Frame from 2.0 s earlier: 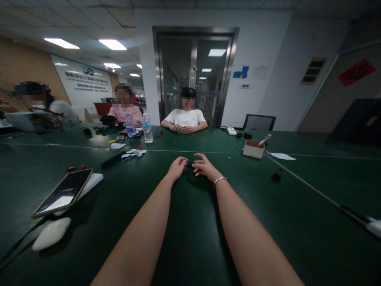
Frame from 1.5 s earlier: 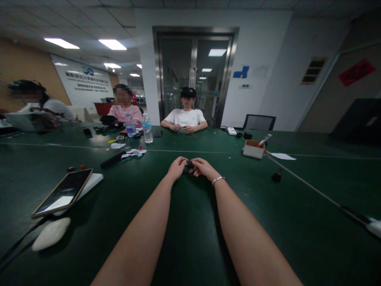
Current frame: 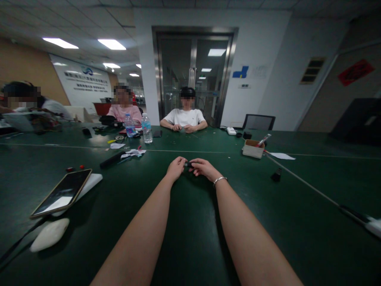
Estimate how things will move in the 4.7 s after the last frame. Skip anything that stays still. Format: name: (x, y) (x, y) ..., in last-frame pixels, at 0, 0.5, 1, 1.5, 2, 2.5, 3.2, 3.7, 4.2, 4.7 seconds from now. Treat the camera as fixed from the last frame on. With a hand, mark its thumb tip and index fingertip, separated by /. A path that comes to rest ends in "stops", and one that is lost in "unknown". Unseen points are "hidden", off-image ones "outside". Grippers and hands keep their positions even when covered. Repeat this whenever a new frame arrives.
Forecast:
left hand: (185, 159)/(187, 162) (187, 160)/(187, 161) (186, 161)/(187, 160) (186, 162)/(186, 158) (188, 162)/(186, 163) (187, 161)/(186, 167) (185, 159)/(185, 169) (189, 161)/(187, 164) (188, 162)/(188, 163) (187, 160)/(185, 168)

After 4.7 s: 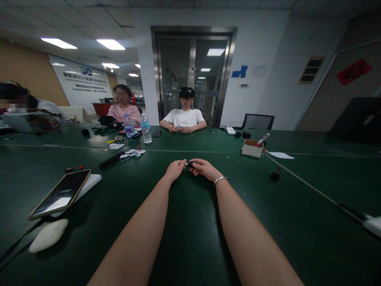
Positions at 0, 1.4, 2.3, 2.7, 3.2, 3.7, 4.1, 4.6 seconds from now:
left hand: (186, 159)/(185, 168) (188, 161)/(188, 161) (185, 158)/(184, 170) (187, 160)/(185, 167) (189, 162)/(188, 161) (186, 160)/(185, 167) (185, 159)/(183, 169) (186, 160)/(185, 166)

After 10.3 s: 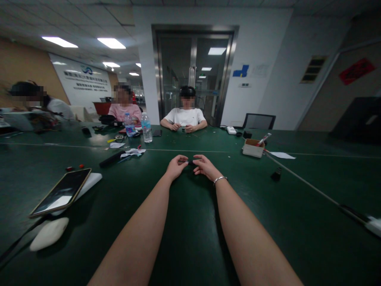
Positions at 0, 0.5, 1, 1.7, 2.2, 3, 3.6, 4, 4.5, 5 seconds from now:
left hand: (188, 163)/(187, 159) (187, 163)/(187, 159) (187, 162)/(187, 159) (188, 162)/(187, 159) (186, 161)/(187, 159) (187, 162)/(186, 158) (186, 161)/(186, 160) (186, 161)/(185, 158) (186, 162)/(187, 161) (185, 159)/(185, 167)

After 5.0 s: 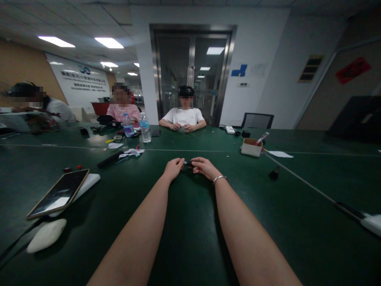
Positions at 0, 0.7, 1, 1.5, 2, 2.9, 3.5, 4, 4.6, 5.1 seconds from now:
left hand: (184, 159)/(183, 166) (185, 160)/(187, 161) (185, 160)/(186, 159) (184, 158)/(184, 160) (187, 160)/(189, 159) (186, 161)/(185, 160) stops
right hand: (192, 163)/(191, 161) (192, 161)/(193, 161) (192, 162)/(192, 162) (187, 169)/(189, 164) (183, 169)/(187, 168) (186, 168)/(188, 166) (190, 166)/(188, 163) (186, 165)/(184, 162) stops

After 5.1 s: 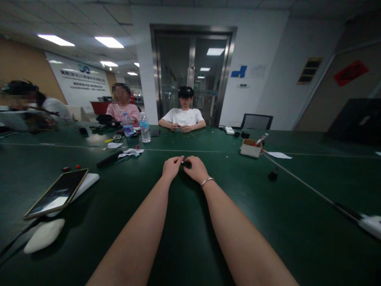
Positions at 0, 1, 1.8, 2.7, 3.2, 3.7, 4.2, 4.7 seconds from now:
black USB charger plug: (188, 164) (187, 164) (189, 165) (194, 166) (134, 166) (119, 165) (118, 166) (116, 163)
black USB charger plug: (273, 175) (273, 175) (273, 175) (273, 175) (273, 175) (246, 174) (199, 167) (200, 163)
left hand: (183, 157)/(183, 161) (183, 158)/(182, 167) (186, 161)/(185, 161) (191, 159)/(191, 164) (136, 155)/(135, 160) (121, 159)/(119, 160) (121, 161)/(119, 160) (122, 162)/(118, 160)

